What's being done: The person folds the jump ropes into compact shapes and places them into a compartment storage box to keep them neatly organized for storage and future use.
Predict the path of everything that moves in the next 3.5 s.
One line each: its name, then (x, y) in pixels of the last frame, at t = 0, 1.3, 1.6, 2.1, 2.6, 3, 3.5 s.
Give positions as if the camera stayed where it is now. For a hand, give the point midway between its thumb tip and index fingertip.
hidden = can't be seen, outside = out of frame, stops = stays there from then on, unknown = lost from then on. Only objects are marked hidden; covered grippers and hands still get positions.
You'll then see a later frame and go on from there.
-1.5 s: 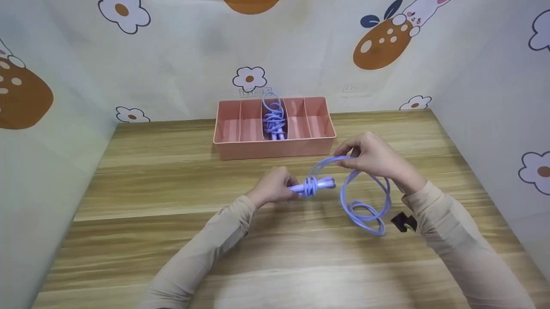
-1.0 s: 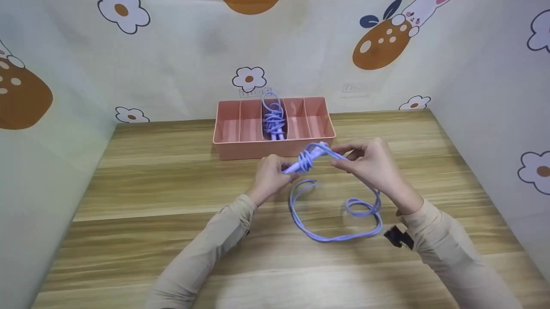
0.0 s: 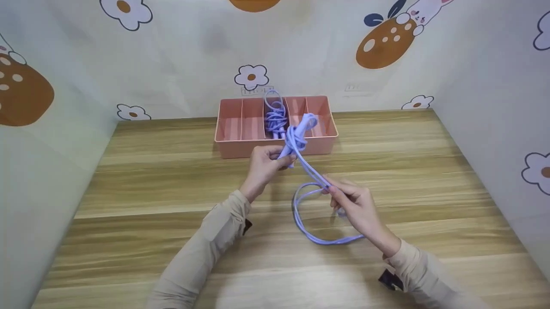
light purple jump rope: (296, 139) (318, 172) (324, 195) (321, 202) (317, 189) (310, 171) (308, 162)
left hand: (291, 157) (305, 189) (309, 207) (305, 213) (302, 202) (299, 188) (295, 177)
right hand: (322, 186) (329, 201) (333, 195) (330, 178) (323, 166) (315, 161) (314, 176)

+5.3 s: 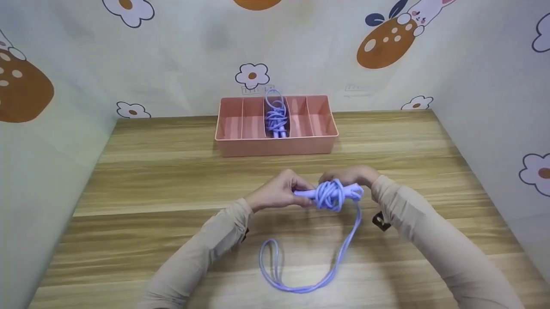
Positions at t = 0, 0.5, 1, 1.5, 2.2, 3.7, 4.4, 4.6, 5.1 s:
light purple jump rope: (329, 194) (318, 190) (307, 171) (299, 156) (293, 146) (322, 178) (313, 178) (308, 176) (300, 173)
left hand: (312, 205) (301, 202) (295, 185) (289, 171) (284, 163) (304, 194) (299, 192) (297, 190) (295, 184)

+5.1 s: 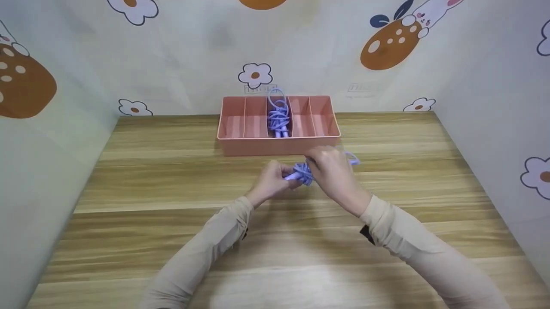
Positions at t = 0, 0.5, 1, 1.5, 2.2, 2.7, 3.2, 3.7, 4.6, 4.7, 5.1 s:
light purple jump rope: (302, 173) (302, 160) (298, 156) (297, 155) (307, 160) (318, 175) (324, 192) (326, 209) (312, 186) (314, 184) (315, 182)
left hand: (297, 184) (293, 177) (290, 172) (288, 172) (298, 176) (304, 189) (308, 204) (306, 218) (298, 201) (300, 199) (303, 196)
right hand: (304, 161) (303, 168) (316, 179) (326, 192) (324, 204) (321, 202) (324, 186) (330, 193) (323, 170) (323, 167) (328, 155)

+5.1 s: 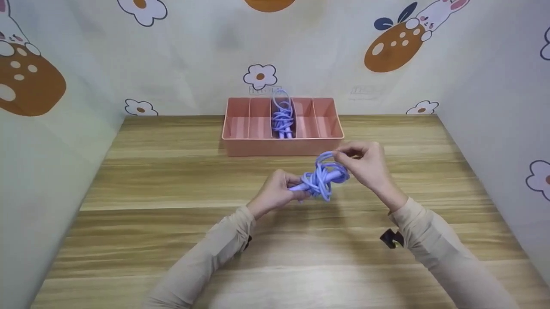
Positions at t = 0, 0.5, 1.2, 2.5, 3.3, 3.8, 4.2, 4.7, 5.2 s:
left hand: (307, 195) (308, 197) (308, 192) (300, 185) stops
right hand: (332, 155) (336, 151) (337, 153) (329, 159) (327, 166) (326, 165) (325, 166) (328, 166) (321, 166)

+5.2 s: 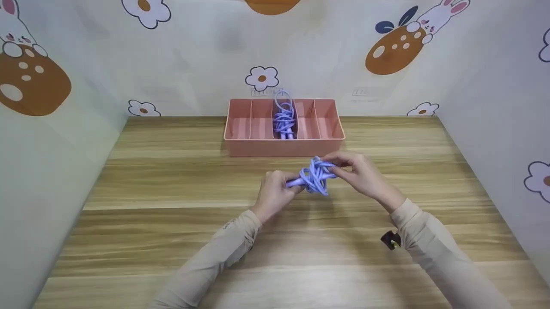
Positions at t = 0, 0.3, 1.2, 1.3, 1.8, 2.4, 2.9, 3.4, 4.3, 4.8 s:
light purple jump rope: (315, 176) (315, 176) (316, 172) (315, 170) (313, 167) (311, 162) (316, 163) (314, 155) (310, 150) (309, 150)
left hand: (300, 186) (300, 185) (303, 179) (302, 178) (299, 175) (300, 175) (304, 178) (304, 168) (300, 167) (299, 167)

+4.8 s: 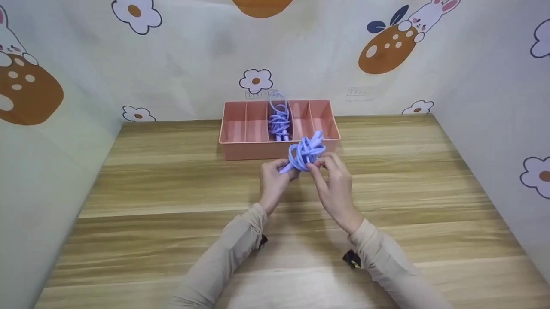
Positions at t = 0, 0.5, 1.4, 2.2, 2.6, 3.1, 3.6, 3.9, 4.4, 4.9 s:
light purple jump rope: (304, 152) (306, 153) (312, 149) (314, 139) (308, 123) (305, 113) (303, 115) (304, 113) (300, 115) (297, 115)
left hand: (295, 169) (295, 168) (302, 164) (307, 160) (304, 148) (304, 135) (302, 135) (302, 132) (296, 135) (294, 136)
right hand: (309, 168) (318, 164) (327, 152) (321, 143) (315, 127) (311, 115) (309, 115) (311, 113) (306, 115) (300, 118)

